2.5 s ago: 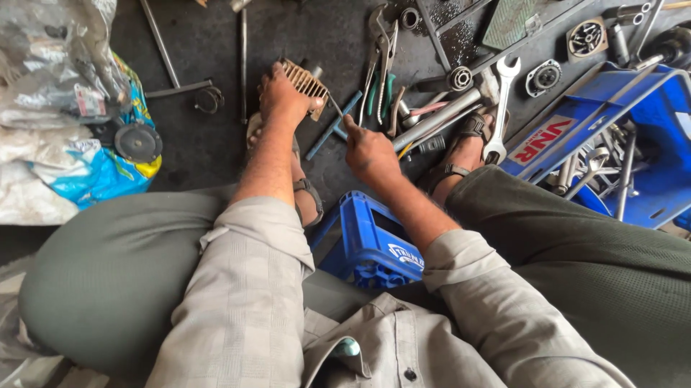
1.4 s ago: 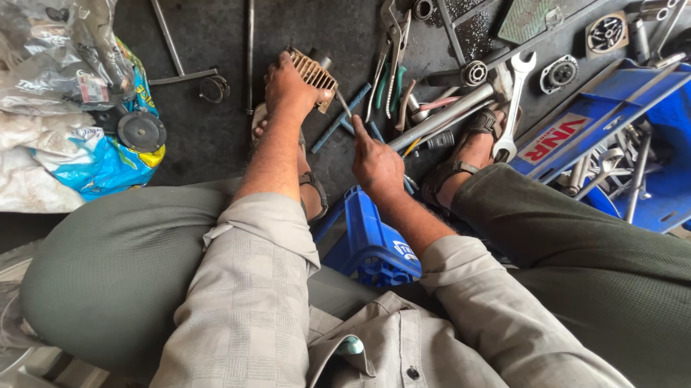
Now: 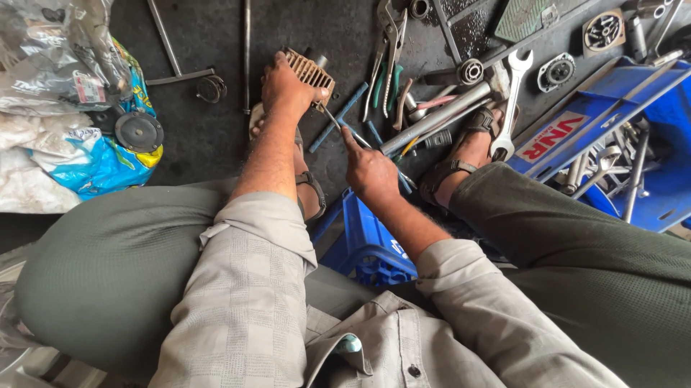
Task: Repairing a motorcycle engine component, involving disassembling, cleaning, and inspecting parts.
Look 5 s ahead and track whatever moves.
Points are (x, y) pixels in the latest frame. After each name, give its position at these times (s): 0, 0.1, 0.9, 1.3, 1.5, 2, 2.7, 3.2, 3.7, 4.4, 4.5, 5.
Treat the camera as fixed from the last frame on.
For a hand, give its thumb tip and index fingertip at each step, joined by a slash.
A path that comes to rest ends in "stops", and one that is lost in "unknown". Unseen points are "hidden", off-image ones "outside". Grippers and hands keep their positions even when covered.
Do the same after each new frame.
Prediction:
finned engine cylinder block: (307, 77) (306, 75) (310, 77) (316, 74) (316, 78) (317, 78) (321, 81) (323, 87) (320, 85) (313, 89) stops
green-handled screwdriver: (342, 129) (341, 128) (365, 118) (357, 118) (354, 125) (359, 122) (358, 124) (340, 132) (344, 126) (337, 117) stops
left hand: (326, 94)/(276, 51) (326, 95)/(275, 52) (328, 103)/(290, 48) (333, 103)/(295, 49) (333, 102)/(294, 51) (332, 105)/(295, 50) (338, 107)/(301, 56) (340, 109)/(301, 62) (343, 109)/(296, 70) (339, 106)/(273, 81) (337, 107)/(269, 87) (337, 106)/(271, 79)
right hand: (356, 158)/(345, 124) (349, 153)/(344, 127) (368, 134)/(371, 114) (357, 132)/(358, 121) (356, 135)/(357, 124) (360, 132)/(356, 121) (358, 130)/(355, 119) (336, 145)/(345, 128) (335, 146)/(347, 124) (333, 140)/(337, 118) (328, 153)/(341, 116) (328, 149)/(338, 123)

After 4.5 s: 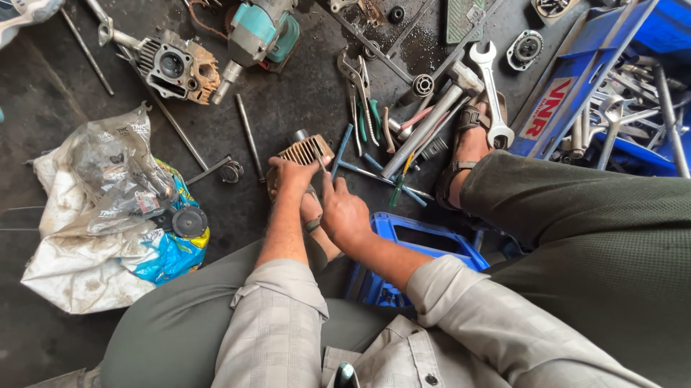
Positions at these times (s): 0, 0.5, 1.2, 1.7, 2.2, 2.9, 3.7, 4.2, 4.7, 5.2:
finned engine cylinder block: (304, 153) (305, 154) (306, 153) (313, 146) (310, 140) (307, 133) (311, 136) (307, 140) stops
green-handled screwdriver: (326, 174) (327, 175) (324, 171) (341, 166) (350, 165) (335, 159) (354, 147) (347, 148) stops
left hand: (329, 159)/(271, 162) (329, 159)/(271, 155) (330, 160)/(273, 163) (303, 144)/(293, 156) (305, 131)/(278, 143) (303, 120)/(267, 127) (315, 128)/(279, 116) (310, 132)/(276, 119) (305, 134)/(275, 120) (311, 134)/(277, 118)
right hand: (329, 203)/(331, 169) (326, 200)/(329, 176) (331, 206)/(330, 168) (346, 179)/(344, 161) (353, 173)/(352, 164) (332, 166)/(334, 157) (353, 155)/(349, 147) stops

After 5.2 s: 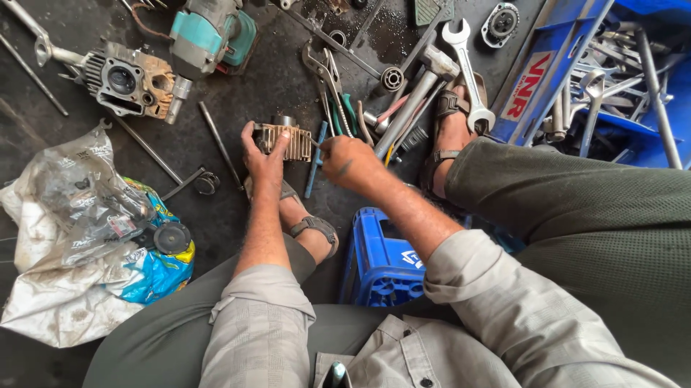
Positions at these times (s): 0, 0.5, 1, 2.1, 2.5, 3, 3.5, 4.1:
finned engine cylinder block: (284, 142) (281, 140) (284, 134) (285, 130) (286, 136) (286, 142) (279, 177) (246, 244)
green-handled screwdriver: (323, 149) (313, 166) (312, 153) (311, 156) (308, 167) (321, 152) (331, 201) (309, 293)
left hand: (287, 135)/(251, 122) (286, 130)/(248, 121) (284, 125)/(246, 124) (291, 118)/(243, 120) (283, 121)/(249, 125) (274, 129)/(255, 140) (251, 182)/(242, 156) (157, 313)/(127, 234)
right hand: (327, 156)/(323, 148) (315, 188)/(314, 170) (311, 169)/(312, 152) (305, 171)/(312, 151) (298, 172)/(313, 154) (326, 147)/(325, 138) (328, 143)/(303, 167) (312, 215)/(244, 230)

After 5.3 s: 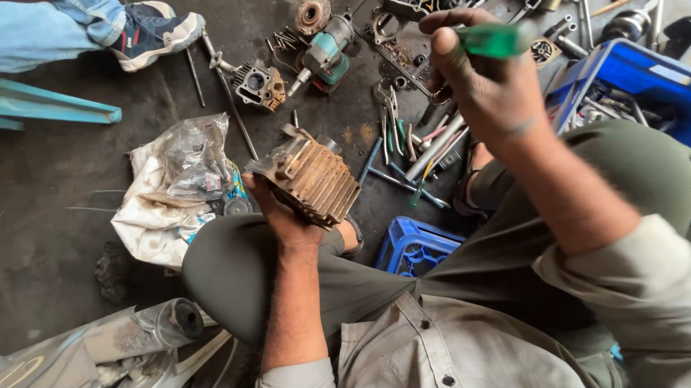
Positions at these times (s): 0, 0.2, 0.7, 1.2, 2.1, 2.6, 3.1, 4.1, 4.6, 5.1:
finned engine cylinder block: (308, 178) (309, 174) (306, 176) (321, 187) (326, 177) (337, 169) (327, 169) (349, 153) (300, 155) (295, 176)
green-handled screwdriver: (470, 45) (469, 40) (464, 46) (470, 46) (468, 63) (470, 58) (439, 74) (408, 63) (377, 85) (389, 57)
left hand: (244, 181)/(284, 148) (244, 176)/(295, 147) (243, 177)/(287, 145) (264, 190)/(303, 155) (284, 198)/(302, 145) (343, 207)/(295, 153) (340, 202)/(291, 152) (372, 174)/(319, 142) (247, 151)/(266, 138) (234, 188)/(274, 147)
right hand: (436, 42)/(426, 30) (460, 45)/(428, 59) (453, 50)/(452, 34) (454, 59)/(457, 46) (411, 110)/(422, 90) (424, 100)/(429, 88) (398, 119)/(406, 104) (405, 82)/(387, 90) (380, 108)/(370, 123) (371, 110)/(369, 113)

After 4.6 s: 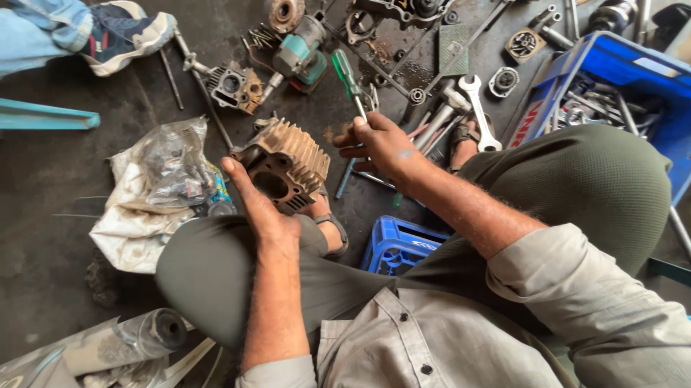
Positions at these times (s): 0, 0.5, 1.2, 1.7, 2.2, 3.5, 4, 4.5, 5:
finned engine cylinder block: (281, 167) (276, 188) (292, 183) (285, 180) (269, 176) hidden (247, 180) (251, 176) (254, 171)
green-handled screwdriver: (355, 95) (361, 70) (410, 100) (429, 95) (362, 150) hidden hidden hidden hidden
dark grey rag: hidden hidden hidden hidden hidden (516, 212) (510, 219) (484, 254) (490, 253)
left hand: (226, 166)/(246, 151) (215, 203)/(254, 160) (222, 195)/(264, 155) (216, 194)/(260, 152) (210, 193)/(246, 152) (222, 174)/(241, 154) (253, 181)/(262, 166) (258, 179)/(277, 154) (255, 171)/(269, 155)
right hand: (359, 117)/(350, 133) (345, 123)/(346, 124) (351, 121)/(355, 110) (378, 130)/(381, 117) (356, 169)/(363, 171) unknown

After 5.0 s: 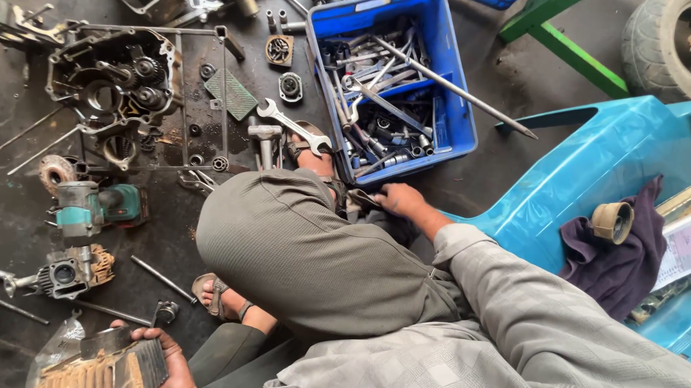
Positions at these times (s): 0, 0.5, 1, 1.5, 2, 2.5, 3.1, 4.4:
finned engine cylinder block: (106, 364) (128, 337) (106, 320) (103, 279) hidden hidden hidden hidden
dark grey rag: (383, 216) (363, 181) stops
steel ratchet wrench: (387, 106) (387, 106) (387, 106) (360, 76) (348, 66) (336, 45) stops
flat blue metal tool: (442, 125) (442, 125) (442, 125) (442, 125) (442, 125) (406, 121) (362, 116) (382, 143)
left hand: (105, 365)/(111, 334) (120, 336)/(121, 320) (151, 335)/(146, 317) (286, 146)/(271, 133) (303, 131)/(283, 118) (299, 127)/(284, 117) (299, 124)/(283, 115) (293, 127)/(286, 123)
right hand: (377, 196)/(384, 194) (420, 130)/(420, 130) (356, 143)/(363, 124) (378, 132)/(382, 120) (359, 126)/(380, 97) (389, 130)/(397, 112) (360, 136)/(369, 109) (403, 145)/(404, 137)

